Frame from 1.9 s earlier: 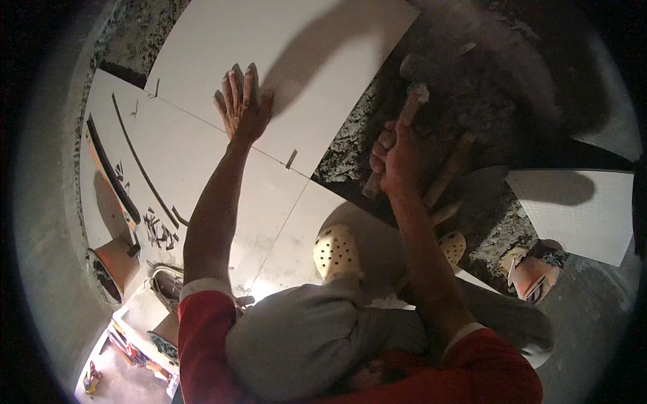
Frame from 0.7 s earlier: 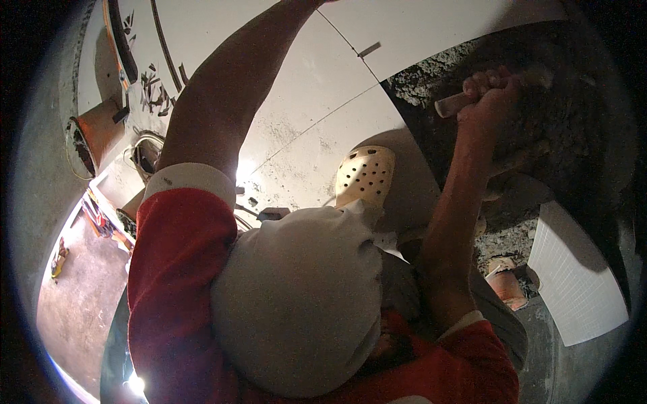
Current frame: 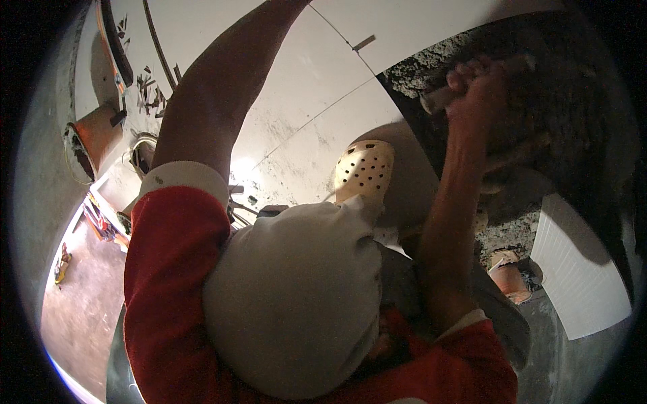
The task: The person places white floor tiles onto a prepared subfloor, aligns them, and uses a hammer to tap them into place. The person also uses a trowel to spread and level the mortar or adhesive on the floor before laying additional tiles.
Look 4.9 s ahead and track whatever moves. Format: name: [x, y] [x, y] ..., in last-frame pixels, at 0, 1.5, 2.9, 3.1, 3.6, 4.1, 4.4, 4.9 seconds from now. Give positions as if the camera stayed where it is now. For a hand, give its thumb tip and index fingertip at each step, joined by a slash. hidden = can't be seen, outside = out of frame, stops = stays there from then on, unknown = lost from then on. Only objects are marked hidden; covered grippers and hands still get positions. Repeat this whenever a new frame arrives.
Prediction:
rubber mallet with wooden handle: [485, 81] [536, 118] [522, 122] [523, 120] [525, 118] [527, 118] [528, 133] hidden
short bent dark spacer strip: [177, 73] [177, 73] [177, 73] [177, 73] [177, 73] [177, 73] [177, 73] [198, 58]
right hand: [494, 61]/[481, 55] [527, 106]/[530, 104] [516, 111]/[527, 120] [522, 109]/[540, 121] [517, 108]/[533, 118] [524, 108]/[538, 116] [531, 103]/[540, 109] [515, 79]/[521, 69]

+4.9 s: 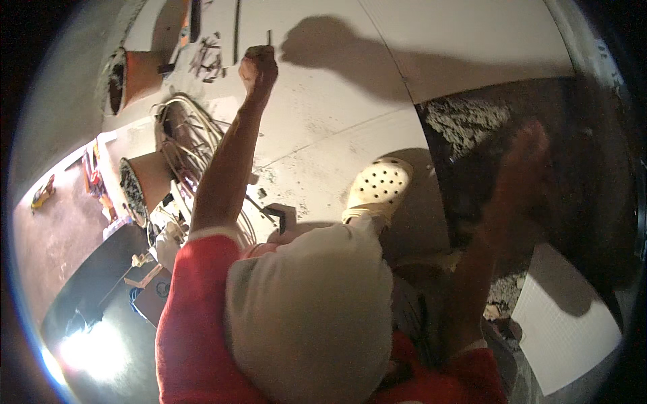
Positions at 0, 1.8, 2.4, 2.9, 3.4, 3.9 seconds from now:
left hand: [274, 50]/[274, 59] [402, 68]/[405, 46] [400, 67]/[403, 42] [403, 65]/[407, 39] [402, 65]/[405, 43] [380, 83]/[386, 72]
right hand: [522, 127]/[528, 121] [428, 99]/[421, 90] [414, 101]/[413, 96] [425, 97]/[420, 89] [420, 103]/[413, 95] [485, 105]/[485, 98]

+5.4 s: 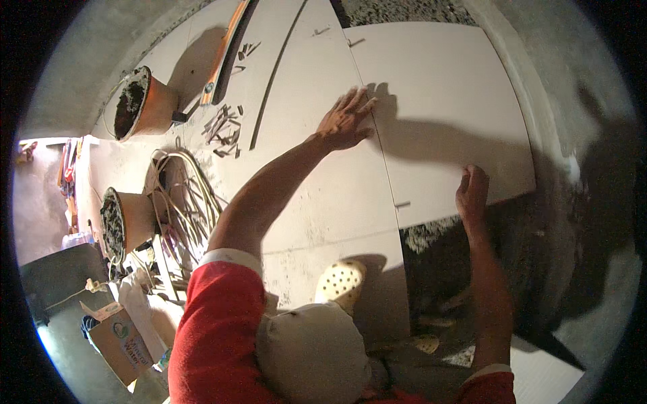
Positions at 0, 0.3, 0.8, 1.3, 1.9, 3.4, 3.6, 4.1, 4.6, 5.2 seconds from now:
left hand: [372, 131]/[373, 101] [378, 117]/[371, 83] [377, 121]/[369, 98] [362, 116]/[359, 90] [381, 128]/[374, 97] [338, 162]/[336, 133] [308, 173]/[304, 149] [246, 255]/[235, 234] [355, 272]/[342, 246] [520, 285]/[507, 269]
right hand: [464, 173]/[466, 166] [460, 146]/[466, 141] [466, 154]/[469, 152] [452, 153]/[456, 149] [456, 201]/[460, 192] [466, 328]/[468, 319] [461, 347]/[464, 340] [432, 347]/[436, 344] [430, 342]/[438, 340] [458, 357]/[465, 359]

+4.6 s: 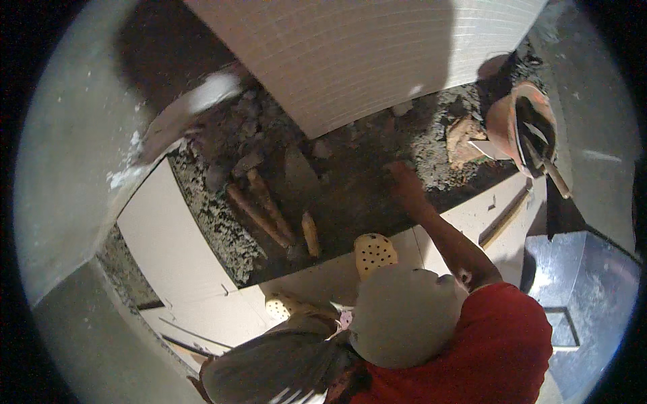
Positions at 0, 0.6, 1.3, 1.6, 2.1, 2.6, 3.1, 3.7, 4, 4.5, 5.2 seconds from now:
orange mortar bucket with trowels: [523, 127] [523, 127] [523, 127] [514, 125] [536, 141] [553, 253] [539, 256] [534, 264] [531, 268] [527, 274] [527, 274]
left hand: [255, 336]/[252, 332] [185, 257]/[196, 244] [248, 203]/[253, 192] [444, 119]/[434, 112] [516, 108]/[507, 102] [545, 243]/[541, 242] [518, 258]/[513, 257] [483, 166]/[468, 154] [347, 220]/[341, 190] [196, 33]/[182, 27] [187, 67]/[180, 54]
right hand: [392, 178]/[389, 164] [396, 150]/[398, 135] [530, 198]/[527, 191] [546, 170]/[539, 161] [554, 186]/[552, 176] [558, 253]/[553, 244] [532, 211]/[529, 205] [504, 175]/[505, 162] [549, 171]/[550, 152] unknown

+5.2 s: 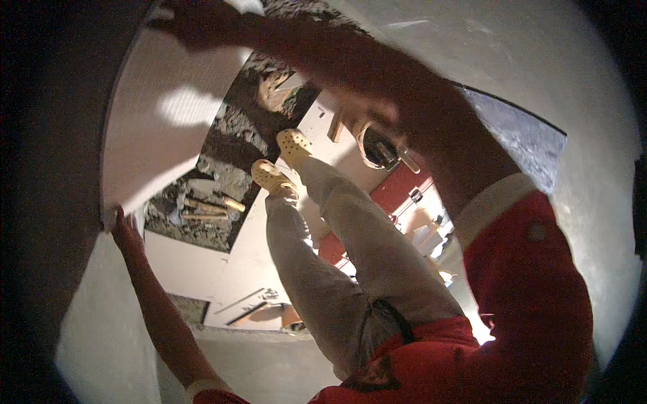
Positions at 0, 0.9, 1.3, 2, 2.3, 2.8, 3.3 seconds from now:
large dark marbled tile: [516, 136] [516, 136] [503, 130] [504, 141] [503, 139] [441, 55] [472, 130]
long narrow white tile strip: [477, 180] [477, 180] [477, 180] [477, 180] [477, 180] [476, 182] [466, 222]
left hand: [125, 209]/[113, 203] [338, 151]/[328, 129] [508, 112]/[499, 82] [504, 104]/[489, 78] [517, 100]/[489, 74] [514, 68]/[519, 64] [552, 188]/[555, 171]
right hand: [184, 39]/[165, 16] [530, 164]/[539, 161] [535, 178]/[523, 167] [546, 196]/[534, 182] [535, 194]/[526, 186] [479, 164]/[481, 170] [467, 226]/[464, 230]

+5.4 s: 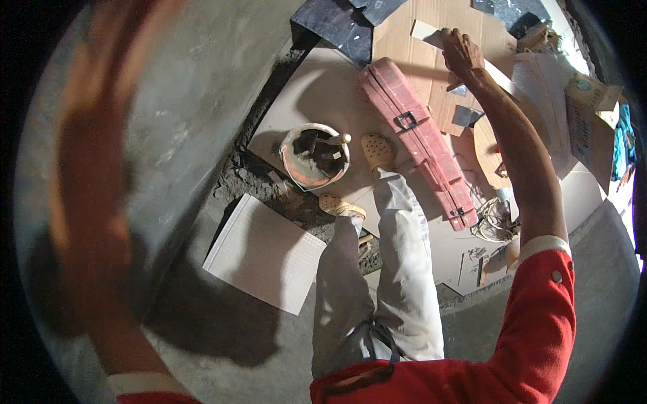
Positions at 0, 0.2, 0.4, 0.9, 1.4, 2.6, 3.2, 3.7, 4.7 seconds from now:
orange mortar bucket with trowels: [314, 157] [314, 157] [315, 156] [323, 155] [340, 141] [339, 177] stops
large white tile with grid-patterned back: [265, 252] [265, 252] [265, 252] [265, 252] [265, 252] [265, 252] [261, 252] [265, 252] [277, 246]
long narrow white tile strip: [470, 59] [449, 56] [443, 65] [459, 69] [459, 83] hidden hidden hidden hidden
small metal hammer with wooden handle: hidden hidden hidden hidden [297, 160] [329, 155] [298, 195] [266, 268] [266, 268]
right hand: [446, 50]/[446, 35] [429, 50]/[425, 34] [413, 57]/[417, 40] [425, 56]/[423, 44] [459, 140]/[463, 132] [351, 167]/[352, 154] [312, 190]/[303, 179] [226, 256]/[205, 258] [226, 244]/[209, 235]

